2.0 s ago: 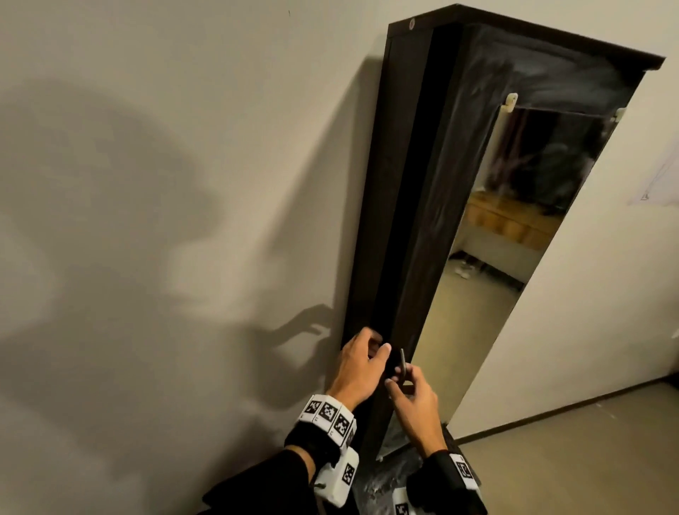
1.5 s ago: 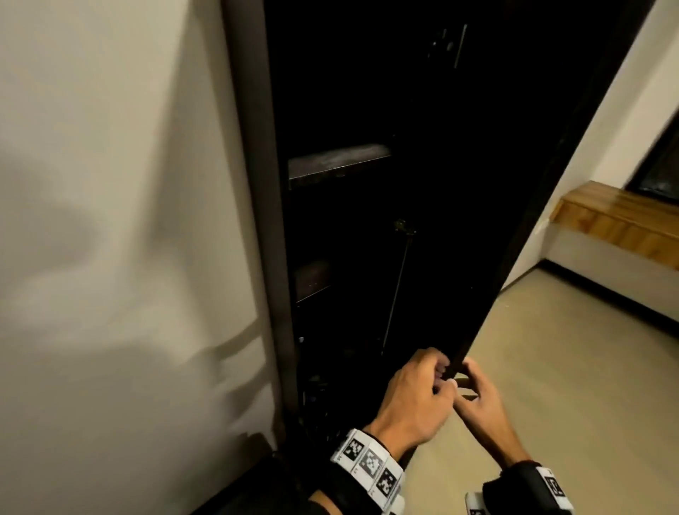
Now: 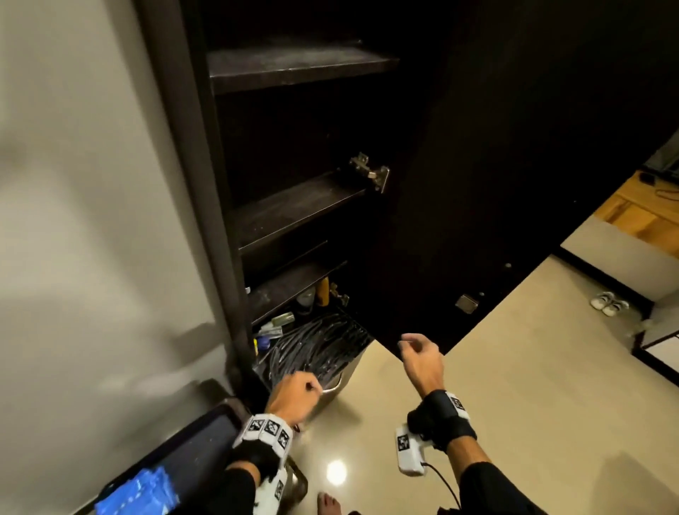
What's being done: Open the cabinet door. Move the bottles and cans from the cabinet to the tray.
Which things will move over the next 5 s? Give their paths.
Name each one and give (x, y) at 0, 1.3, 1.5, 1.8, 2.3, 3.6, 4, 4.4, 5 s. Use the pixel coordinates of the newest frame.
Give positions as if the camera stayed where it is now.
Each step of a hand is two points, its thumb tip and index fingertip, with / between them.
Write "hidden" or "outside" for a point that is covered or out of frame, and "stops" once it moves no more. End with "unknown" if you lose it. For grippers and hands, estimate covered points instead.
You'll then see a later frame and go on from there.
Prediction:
clear bottle with blue cap: (306, 299) (307, 295) (309, 308) (308, 352) (216, 447) (188, 450) stops
orange pump bottle: (323, 290) (321, 284) (328, 293) (331, 331) (255, 419) (209, 420) (205, 426) stops
left hand: (316, 395)/(324, 401) (313, 293)/(304, 296) (323, 308)/(307, 306) (325, 354)/(307, 351) (239, 446)/(215, 449) (202, 467)/(175, 464) (208, 475)/(192, 472) (255, 443)/(256, 439) (286, 346)/(285, 339)
right hand: (402, 344)/(400, 339) (314, 285)/(320, 281) (322, 298)/(328, 291) (321, 341)/(327, 330) (249, 431)/(254, 418) (206, 438)/(216, 420) (209, 445)/(216, 417) (255, 413)/(252, 405) (294, 328)/(288, 318)

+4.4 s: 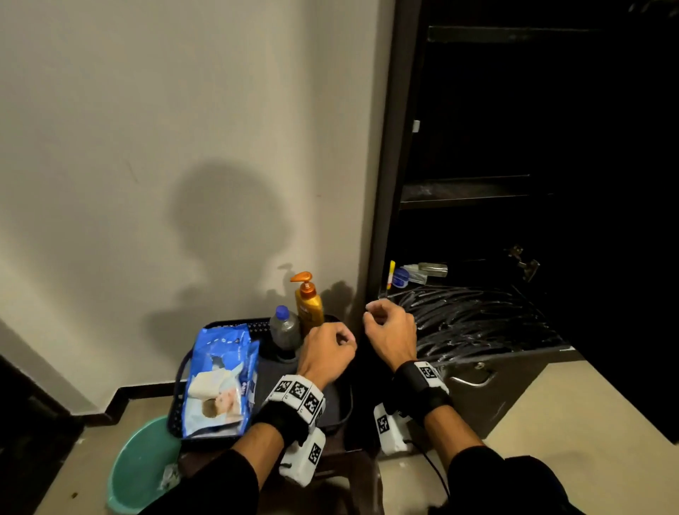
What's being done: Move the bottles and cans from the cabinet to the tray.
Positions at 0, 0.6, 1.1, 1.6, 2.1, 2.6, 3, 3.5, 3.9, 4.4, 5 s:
small clear spray bottle: (415, 275) hidden hidden (484, 268) (410, 298) (291, 346) (295, 352) (293, 361) stops
small yellowish spray bottle: (431, 270) (439, 266) (442, 268) (503, 267) (448, 289) (334, 339) (315, 349) (317, 358) stops
left hand: (352, 344)/(355, 343) (430, 279)/(430, 272) (432, 274)/(432, 275) (486, 277)/(484, 261) (410, 323)/(400, 318) (307, 359)/(297, 352) (305, 361)/(298, 366) (299, 363)/(290, 377) (342, 368)/(337, 370) (410, 275)/(399, 251) (407, 275)/(396, 261)
right hand: (365, 316)/(366, 310) (445, 271)/(441, 261) (451, 277)/(451, 269) (497, 278)/(505, 279) (442, 292)/(436, 291) (324, 347)/(331, 340) (311, 358)/(317, 356) (316, 369)/(321, 357) (377, 334)/(377, 329) (410, 277)/(416, 264) (407, 280)/(411, 274)

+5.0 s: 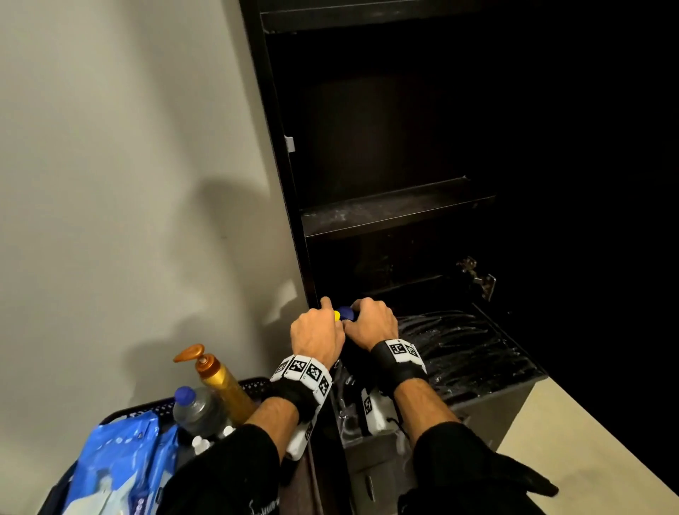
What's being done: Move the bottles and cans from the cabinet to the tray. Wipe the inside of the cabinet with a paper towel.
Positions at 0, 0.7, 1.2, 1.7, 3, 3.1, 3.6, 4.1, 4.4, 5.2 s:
small yellow-capped tube: (336, 316) (193, 491) (212, 488) (212, 491) hidden hidden hidden (210, 500) stops
small blue jar: (347, 313) (248, 469) (243, 479) (243, 480) stops
white paper towel: hidden hidden hidden hidden hidden hidden (87, 486) (179, 482) (327, 475) (357, 409)
left hand: (339, 317)/(326, 301) (181, 506)/(163, 508) (202, 509)/(187, 508) outside/(188, 499) outside outside outside outside outside (326, 463)/(328, 450)
right hand: (344, 320)/(352, 310) (226, 496)/(244, 476) (225, 503)/(241, 488) (224, 499)/(246, 479) (106, 498)/(103, 498) (103, 503)/(101, 504) (92, 472)/(109, 483) (194, 454)/(172, 459) (330, 459)/(327, 444) (348, 455)/(354, 411)

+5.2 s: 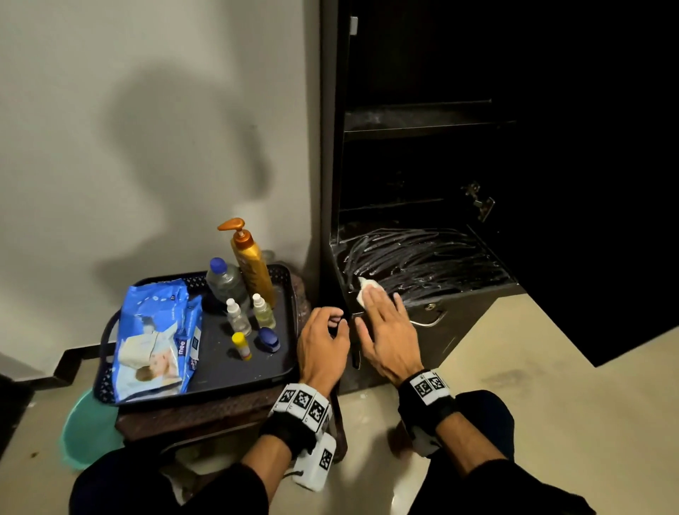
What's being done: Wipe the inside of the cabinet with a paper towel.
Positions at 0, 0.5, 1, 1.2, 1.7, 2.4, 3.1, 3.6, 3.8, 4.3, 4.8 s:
white paper towel: (368, 290) (349, 288) (350, 293) (336, 275) (366, 294) (365, 269) (342, 252) (346, 239) (342, 228) (342, 221) (379, 258)
left hand: (342, 323)/(344, 315) (337, 307)/(343, 301) (341, 313)/(342, 303) (326, 305)/(333, 297) (356, 302)/(345, 295) (349, 309)/(342, 296) (351, 304)/(330, 284) (337, 273)/(329, 274) (338, 273)/(334, 276) stops
right hand: (358, 321)/(364, 292) (347, 319)/(347, 288) (347, 331)/(344, 297) (334, 305)/(333, 275) (358, 326)/(363, 291) (348, 292)/(360, 265) (320, 267)/(334, 245) (329, 256)/(343, 235) (323, 246)/(339, 224) (315, 233)/(341, 217) (352, 270)/(380, 251)

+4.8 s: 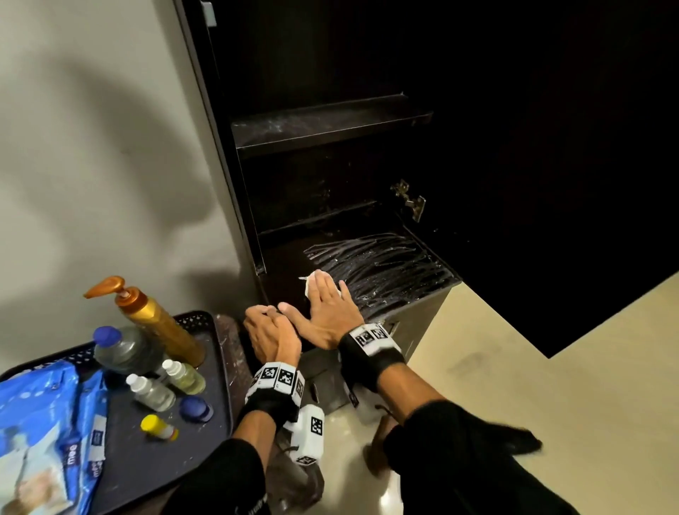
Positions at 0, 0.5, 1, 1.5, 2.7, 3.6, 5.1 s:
white paper towel: (313, 284) (329, 341) (325, 299) (302, 301) (315, 257) (302, 320) (294, 233)
right hand: (283, 305)/(314, 273) (316, 378)/(324, 330) (309, 325)/(325, 290) (299, 324)/(302, 292) (280, 274)/(316, 252) (302, 351)/(301, 312) (271, 252)/(293, 231)

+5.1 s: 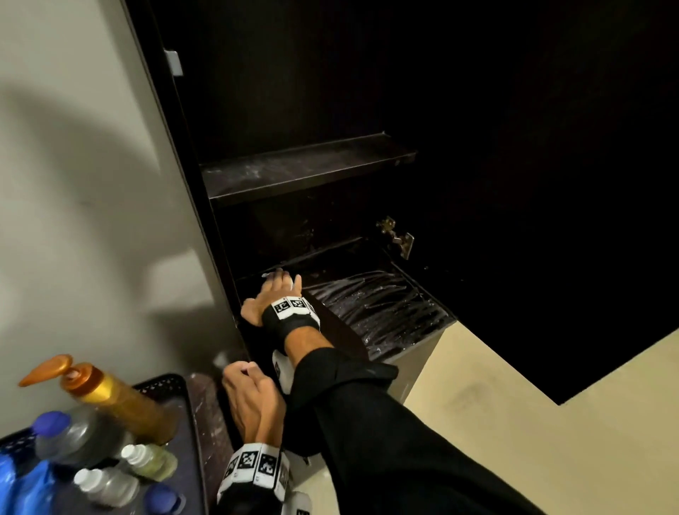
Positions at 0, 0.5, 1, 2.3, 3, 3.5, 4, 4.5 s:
white paper towel: (276, 277) (277, 275) (305, 272) (279, 324) (317, 375) (291, 271) (320, 258) (365, 289)
right hand: (251, 299)/(275, 274) (249, 295)/(279, 273) (271, 292)/(309, 269) (270, 356)/(278, 320) (302, 418)/(314, 368) (262, 290)/(291, 270) (274, 267)/(320, 255) (327, 306)/(368, 285)

